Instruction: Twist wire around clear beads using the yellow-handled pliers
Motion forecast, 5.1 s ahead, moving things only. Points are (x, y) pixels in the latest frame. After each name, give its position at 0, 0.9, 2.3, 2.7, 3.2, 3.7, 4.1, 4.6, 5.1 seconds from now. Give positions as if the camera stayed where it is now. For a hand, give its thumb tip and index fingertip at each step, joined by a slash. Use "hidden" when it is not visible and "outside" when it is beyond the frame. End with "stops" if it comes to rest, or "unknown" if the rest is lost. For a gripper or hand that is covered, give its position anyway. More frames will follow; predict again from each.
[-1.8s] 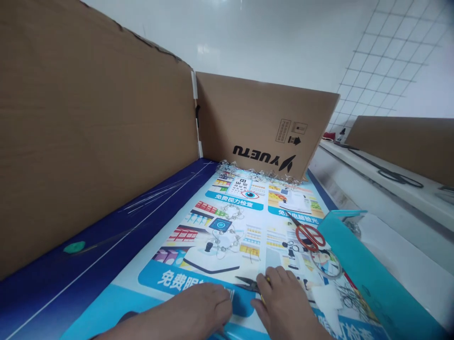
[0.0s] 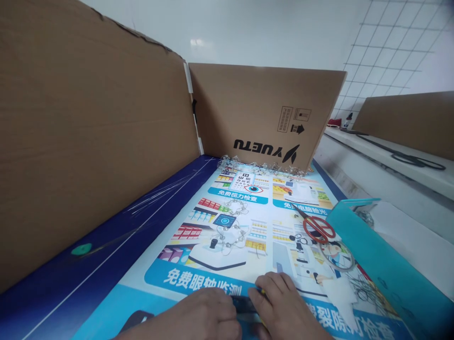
thin wire with clear bead: hidden hidden (257, 250) (256, 252) (256, 249) (256, 242) (255, 236) (253, 242) (252, 247)
right hand: (253, 323)/(249, 293) (250, 334)/(261, 337) (268, 253)/(265, 260) (264, 257)/(263, 265) (263, 253)/(262, 260) (265, 242)/(262, 247) (264, 235)/(261, 239) (263, 239)/(259, 243) (259, 239)/(257, 242)

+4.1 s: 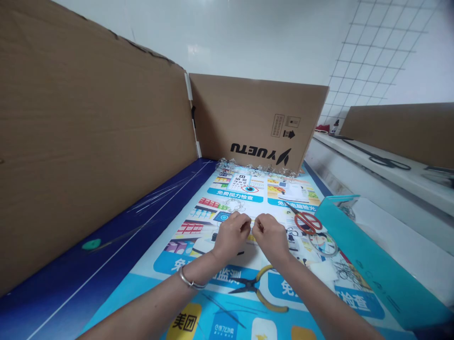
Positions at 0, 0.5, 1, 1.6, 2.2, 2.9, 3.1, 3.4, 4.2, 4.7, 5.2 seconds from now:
thin wire with clear bead: (252, 225) (250, 230) (250, 234) (250, 234) (248, 235) (249, 243) (248, 244) hidden hidden hidden hidden
thin wire with clear bead: hidden hidden hidden hidden hidden hidden hidden hidden (248, 285) (250, 282) (251, 273)
left hand: (246, 224)/(250, 227) (247, 228)/(248, 231) (249, 231)/(246, 232) (250, 230)/(246, 231) (246, 237)/(245, 239) (243, 246)/(246, 248) (245, 247)/(244, 249) (247, 251)/(249, 254) (238, 278)/(244, 291) (240, 276)/(240, 290) unknown
right hand: (260, 224)/(257, 227) (259, 228)/(255, 231) (255, 227)/(254, 230) (256, 227)/(254, 230) (256, 235)/(255, 240) unknown

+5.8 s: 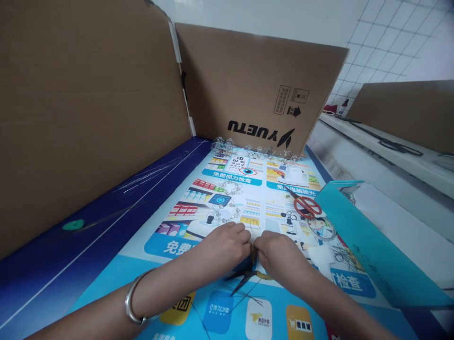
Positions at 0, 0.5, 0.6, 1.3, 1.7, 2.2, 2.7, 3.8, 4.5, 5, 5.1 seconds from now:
thin wire with clear bead: (253, 246) (254, 239) (252, 237) (249, 238) (249, 235) (250, 234) (250, 234) (242, 232) hidden hidden hidden
thin wire with clear bead: hidden hidden hidden hidden hidden hidden hidden hidden (246, 294) (247, 305) (245, 301)
left hand: (246, 250)/(244, 253) (242, 242)/(244, 247) (240, 238)/(242, 244) (240, 233)/(247, 237) (245, 234)/(246, 234) (248, 231)/(247, 233) (248, 230)/(248, 231) (234, 227)/(238, 231) (237, 239)/(239, 244) (237, 278)/(236, 288) (237, 283)/(236, 294)
right hand: (262, 248)/(262, 257) (262, 244)/(259, 248) (261, 243)/(257, 247) (254, 243)/(253, 246) (251, 236)/(254, 238) (251, 233)/(254, 236) (251, 231)/(254, 235) (252, 298)/(253, 301) (263, 305)/(262, 301) (274, 311)/(278, 311) (274, 309)/(276, 307)

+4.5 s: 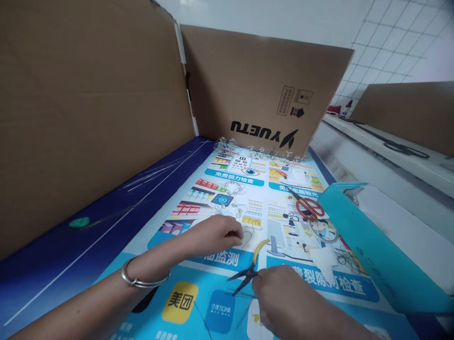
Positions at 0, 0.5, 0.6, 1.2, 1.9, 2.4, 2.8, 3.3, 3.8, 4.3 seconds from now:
thin wire with clear bead: (248, 295) (249, 306) (247, 302) (256, 275) (258, 246) (251, 228) (250, 226) (250, 224) (250, 225) (243, 229)
left hand: (240, 240)/(241, 244) (239, 279)/(239, 289) (239, 284)/(239, 295) (244, 276)/(242, 285) (247, 250)/(247, 254) (242, 227)/(245, 232) (249, 224)/(247, 228) (250, 221)/(247, 226) (250, 221)/(247, 226) (238, 225)/(241, 226)
right hand: (265, 307)/(264, 303) (276, 313)/(280, 313) (276, 311)/(279, 309) (267, 285)/(272, 290) (266, 250)/(267, 259) (256, 229)/(254, 233) (255, 222)/(256, 226) (255, 220)/(256, 224) (255, 221)/(256, 225) (264, 297)/(265, 301)

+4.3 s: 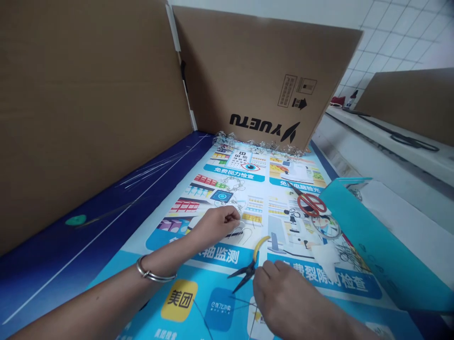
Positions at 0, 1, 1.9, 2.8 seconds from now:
thin wire with clear bead: hidden (256, 278) (256, 245) (249, 225)
left hand: (237, 223)/(240, 224) (234, 226)/(235, 230) (247, 250)/(245, 256) (241, 223)/(246, 226)
right hand: (264, 297)/(265, 300) (269, 280)/(269, 285) (265, 251)/(264, 258) (255, 224)/(252, 228)

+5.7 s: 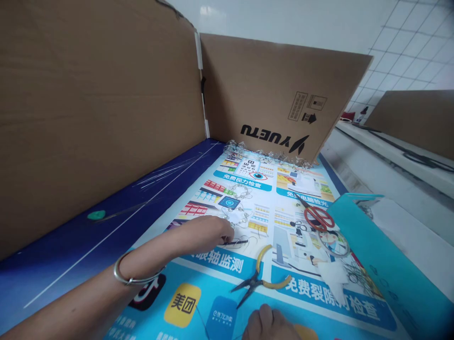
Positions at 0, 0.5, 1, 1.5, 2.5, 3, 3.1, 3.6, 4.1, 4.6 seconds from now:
thin wire with clear bead: hidden hidden hidden (245, 313) (254, 280) (250, 295) (251, 293) (254, 269) (252, 240) (253, 232)
left hand: (225, 240)/(229, 246) (235, 238)/(245, 244) (240, 233)/(249, 236) (242, 247)/(251, 250) (244, 264)/(249, 273) unknown

